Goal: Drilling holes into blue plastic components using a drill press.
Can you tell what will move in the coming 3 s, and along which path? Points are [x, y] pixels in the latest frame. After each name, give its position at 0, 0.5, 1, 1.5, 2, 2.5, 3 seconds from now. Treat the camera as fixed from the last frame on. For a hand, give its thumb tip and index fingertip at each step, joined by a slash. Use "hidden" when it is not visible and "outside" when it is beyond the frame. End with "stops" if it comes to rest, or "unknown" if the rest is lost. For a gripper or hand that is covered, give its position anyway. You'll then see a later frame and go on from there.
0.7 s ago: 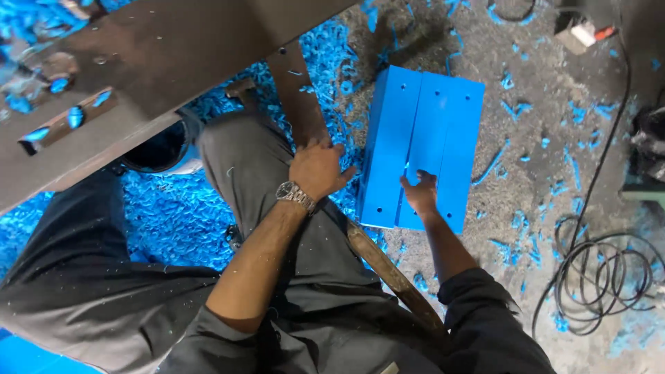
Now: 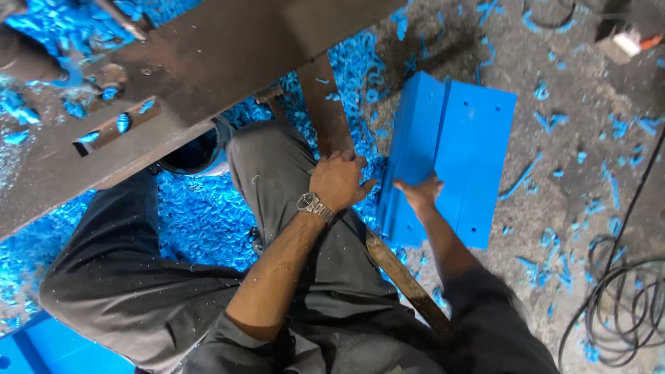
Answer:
long blue plastic plate with two holes: [417, 158] [254, 310] outside outside outside outside [13, 260]
metal drill press feed handle: [120, 19] [120, 19] [120, 19] [120, 19] outside outside outside
left hand: [373, 180]/[360, 164] [374, 250]/[403, 198] [201, 290]/[162, 228] [111, 300]/[42, 253] [111, 284]/[45, 239] [103, 230]/[20, 194] [117, 179]/[5, 143]
right hand: [397, 183]/[436, 172] [422, 262]/[442, 197] [268, 228]/[217, 183] outside outside outside/[118, 7] outside/[110, 6]

